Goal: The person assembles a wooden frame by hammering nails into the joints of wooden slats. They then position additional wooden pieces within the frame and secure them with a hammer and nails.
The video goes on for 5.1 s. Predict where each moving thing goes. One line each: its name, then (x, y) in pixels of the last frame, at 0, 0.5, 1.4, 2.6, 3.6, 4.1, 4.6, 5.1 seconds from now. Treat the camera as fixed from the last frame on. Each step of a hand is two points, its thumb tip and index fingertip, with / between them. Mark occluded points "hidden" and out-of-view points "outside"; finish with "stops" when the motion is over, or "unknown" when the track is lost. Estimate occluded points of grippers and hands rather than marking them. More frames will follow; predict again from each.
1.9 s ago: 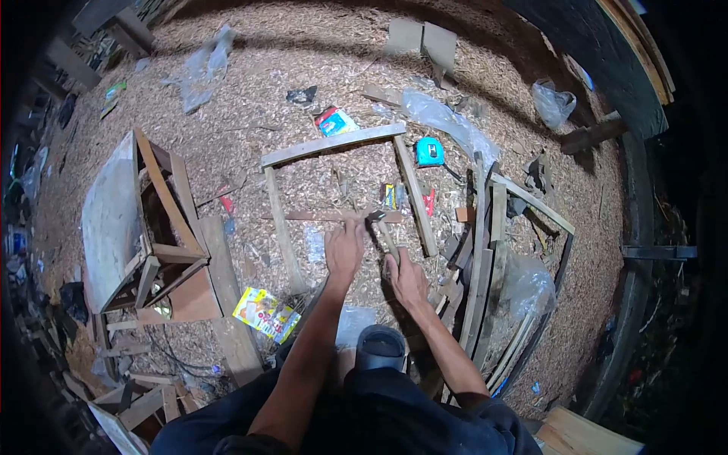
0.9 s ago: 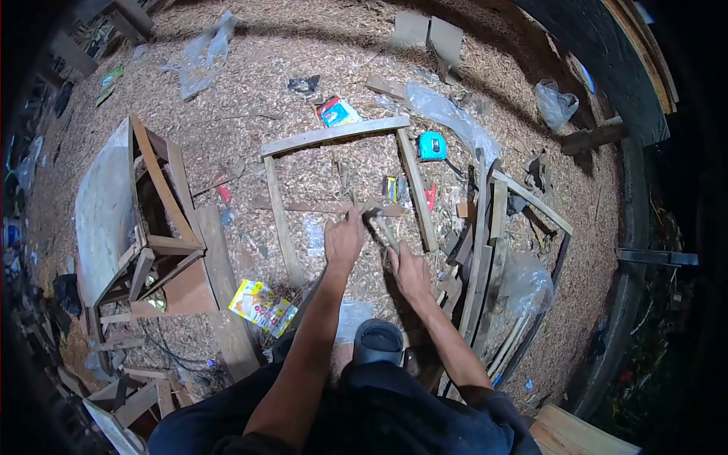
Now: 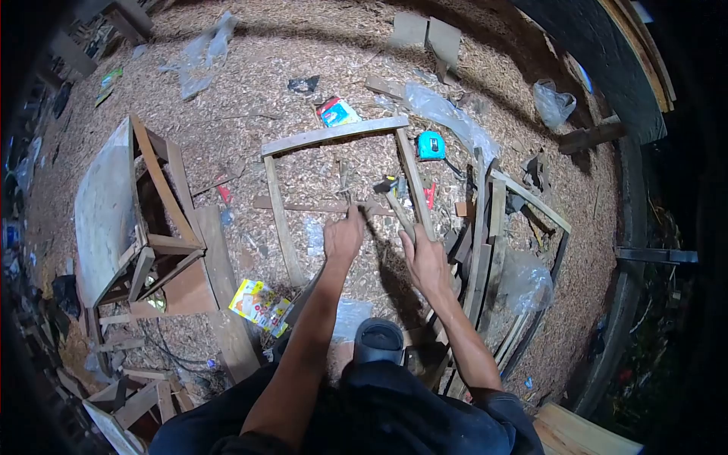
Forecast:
wooden-handled hammer: (402, 215) (387, 227) (406, 223) (401, 225) (382, 217) (394, 227) (397, 230) (383, 231)
loose wooden slat: (316, 279) (315, 279) (323, 277) (357, 278) (364, 227) stops
left hand: (361, 215)/(354, 213) (360, 215)/(353, 213) (364, 225)/(353, 214) (362, 232)/(349, 235) (352, 221)/(346, 214) stops
right hand: (404, 236)/(412, 236) (395, 242)/(405, 243) (405, 242)/(408, 243) (397, 246)/(407, 247) (386, 235)/(397, 240) (391, 242)/(396, 244) (393, 246)/(400, 251) (386, 248)/(395, 250)

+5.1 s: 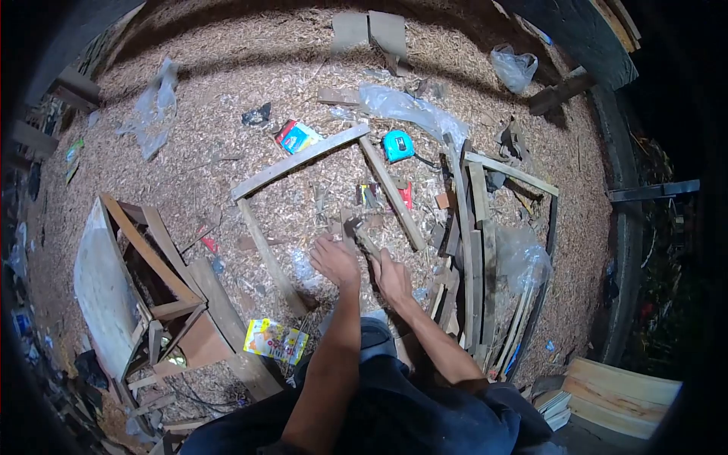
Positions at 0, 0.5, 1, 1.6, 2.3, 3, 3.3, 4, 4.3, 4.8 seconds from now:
wooden-handled hammer: (369, 245) (400, 257) (374, 238) (382, 231) (372, 227) (424, 225) (422, 220) (383, 192) (361, 192) (355, 194)
loose wooden slat: (351, 248) (356, 287) (353, 285) (352, 287) (353, 288) (356, 293) (354, 295) (346, 288) (348, 285) (355, 293)
small wooden block: hidden hidden hidden hidden hidden (440, 232) (439, 229) (360, 215) (346, 211) (354, 211)
left hand: (335, 243)/(329, 237) (341, 231)/(334, 221) (344, 220)/(344, 217) (343, 223)/(342, 221) (345, 219)/(344, 220) (353, 220)/(348, 214) (348, 220)/(344, 216) (342, 230)/(333, 214) (347, 234)/(335, 215) (350, 221)/(341, 203)
right hand: (376, 260)/(384, 260) (393, 266)/(398, 268) (375, 257)/(384, 258) (378, 247)/(387, 249) (377, 245)/(388, 248) (419, 248)/(427, 243) (428, 243)/(435, 230) (371, 215)/(382, 207) (354, 210)/(367, 198) (353, 205)/(359, 198)

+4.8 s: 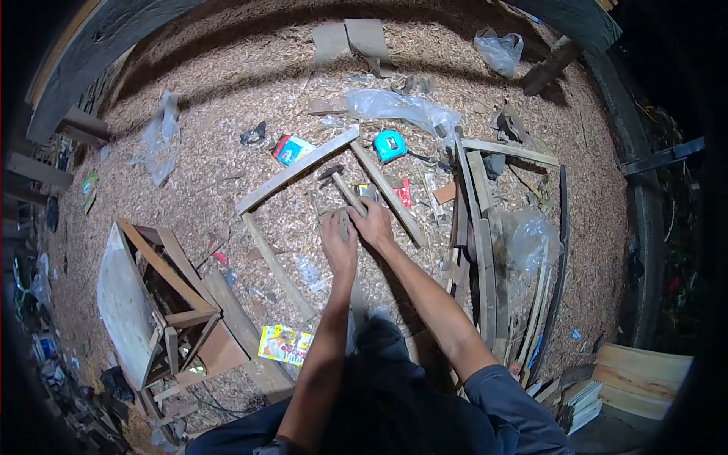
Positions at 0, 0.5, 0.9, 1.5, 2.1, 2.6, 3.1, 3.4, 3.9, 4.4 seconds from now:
wooden-handled hammer: (350, 197) (357, 230) (366, 227) (358, 227) (371, 231) (370, 237) (361, 226) (362, 222) (371, 251) (370, 236)
loose wooden slat: (358, 293) (359, 287) (361, 286) (362, 287) (364, 288) (359, 286) (356, 286) (356, 284) (356, 287) (344, 244)
small wooden block: (351, 214) (342, 214) (332, 215) stops
left hand: (348, 224)/(337, 207) (341, 228)/(329, 218) (335, 232)/(328, 229) (335, 232)/(330, 229) (337, 231)/(326, 229) (342, 223)/(339, 218) (340, 223)/(337, 218) (342, 221)/(336, 217) (345, 222)/(338, 215) (339, 240)/(328, 239)
right hand: (349, 208)/(356, 201) (364, 246)/(367, 239) (367, 242)/(377, 242) (367, 238)/(377, 238) (367, 243)/(380, 243) (374, 252)/(385, 255) (368, 242)/(380, 243) (370, 239)/(382, 239) (378, 244)/(393, 274) (376, 252)/(382, 248)

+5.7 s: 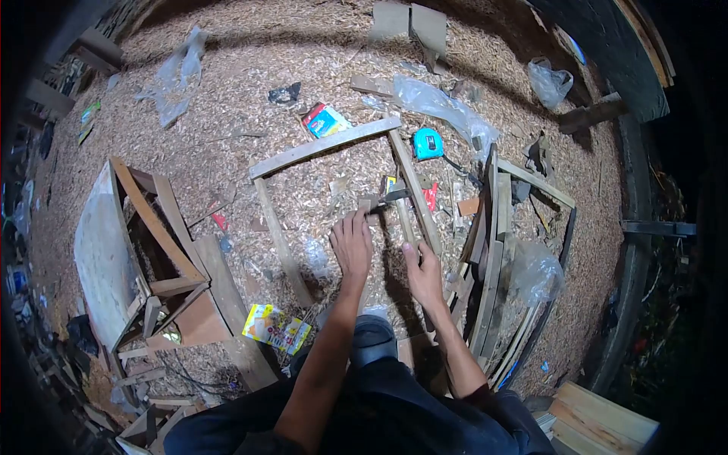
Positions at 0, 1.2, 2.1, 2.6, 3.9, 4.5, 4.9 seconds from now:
wooden-handled hammer: (406, 225) (399, 219) (390, 221) (413, 226) (385, 227) stops
left hand: (363, 226)/(361, 208) (366, 208)/(362, 207) (365, 208)/(361, 208) (365, 216)/(352, 208) (370, 225)/(371, 237) stops

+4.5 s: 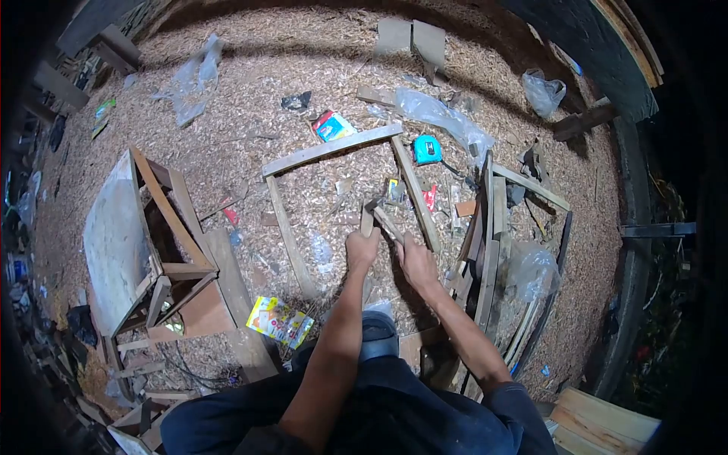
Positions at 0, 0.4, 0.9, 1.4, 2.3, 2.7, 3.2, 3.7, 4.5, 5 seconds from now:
wooden-handled hammer: (388, 225) (388, 226) (410, 209) (390, 190) (402, 194) (397, 216) (408, 205) (404, 215) (385, 203) (382, 204)
small wooden block: (375, 204) (375, 204) (375, 204) (387, 210) (388, 211) hidden hidden hidden hidden hidden
left hand: (375, 228)/(373, 239) (375, 228)/(372, 238) (378, 226)/(372, 235) (383, 236)/(377, 245) (379, 230)/(376, 228) (366, 225)/(361, 220) (374, 233)/(379, 228) (373, 238)/(380, 238) (369, 212)/(368, 211) (370, 214)/(369, 211)
right hand: (397, 241)/(408, 240) (399, 243)/(411, 242) (408, 228)/(414, 231) (386, 209)/(383, 196) (395, 209)/(394, 211) (384, 231)/(380, 235) (392, 228)/(383, 226) (388, 236)/(384, 234) (380, 217)/(384, 208) (378, 219)/(381, 210)

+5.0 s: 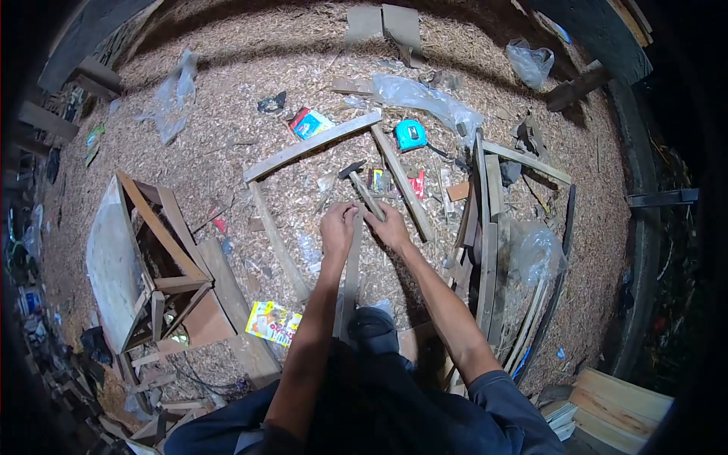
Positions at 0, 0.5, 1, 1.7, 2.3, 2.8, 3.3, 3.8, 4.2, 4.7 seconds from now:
wooden-handled hammer: (367, 197) (377, 220) (389, 215) (381, 225) (386, 231) (386, 226) (386, 232) (386, 232) (387, 225) (384, 223)
left hand: (354, 209)/(353, 206) (355, 211)/(354, 207) (355, 213)/(354, 209) (354, 215)/(354, 208) (348, 221)/(341, 224) (346, 220)/(342, 224) (347, 221)/(342, 222) (356, 214)/(355, 210) stops
right hand: (365, 213)/(368, 203) (387, 241)/(392, 234) (396, 237)/(402, 231) (393, 246)/(401, 242) (390, 249)/(400, 246) (393, 247)/(404, 247) (396, 252)/(407, 255) (392, 255)/(397, 250) (391, 248)/(398, 245) (394, 246)/(405, 245)

